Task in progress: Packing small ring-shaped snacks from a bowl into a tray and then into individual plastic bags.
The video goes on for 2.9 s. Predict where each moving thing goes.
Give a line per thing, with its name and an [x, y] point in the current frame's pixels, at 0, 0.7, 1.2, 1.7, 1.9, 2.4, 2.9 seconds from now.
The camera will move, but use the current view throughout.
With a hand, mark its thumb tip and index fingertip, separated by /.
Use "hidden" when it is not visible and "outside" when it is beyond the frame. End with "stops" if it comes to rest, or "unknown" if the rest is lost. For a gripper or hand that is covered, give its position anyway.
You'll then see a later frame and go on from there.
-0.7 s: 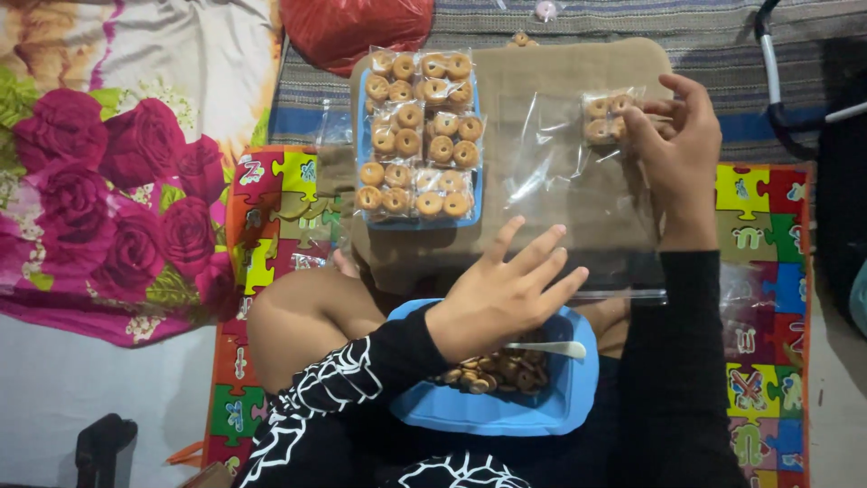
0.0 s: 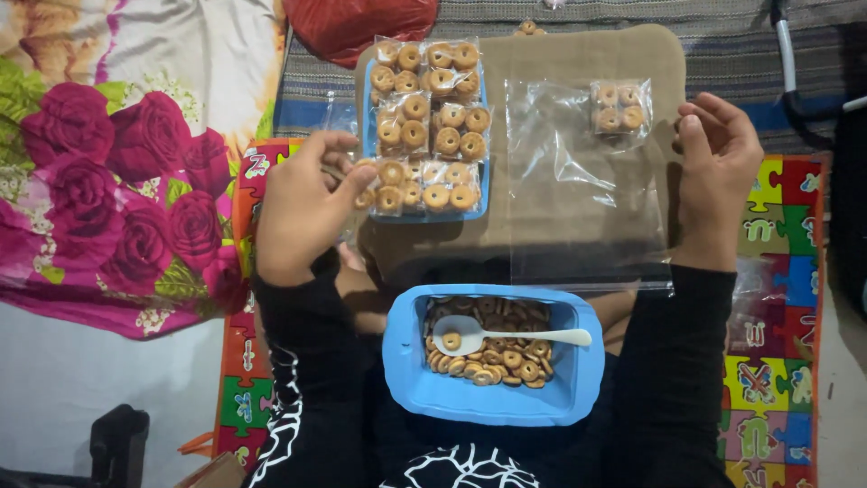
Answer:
small clear packet of ring snacks: [378, 186] [379, 154] [379, 123] [525, 221] [526, 211] [520, 211] [526, 207]
small clear packet of ring snacks: [402, 122] [415, 125] [389, 120] [542, 219] [556, 202] [581, 189] [581, 170]
left hand: [370, 171]/[356, 148] [405, 105]/[394, 110] [360, 107]/[342, 100] [515, 213]/[515, 174] [531, 215]/[528, 169] [538, 218]/[526, 179] [533, 208]/[528, 164]
right hand: [687, 118]/[699, 97] [689, 119]/[694, 101] [697, 116]/[702, 101] [545, 265]/[569, 204] [556, 216]/[575, 196] [591, 183]/[603, 165] [558, 200]/[559, 181]

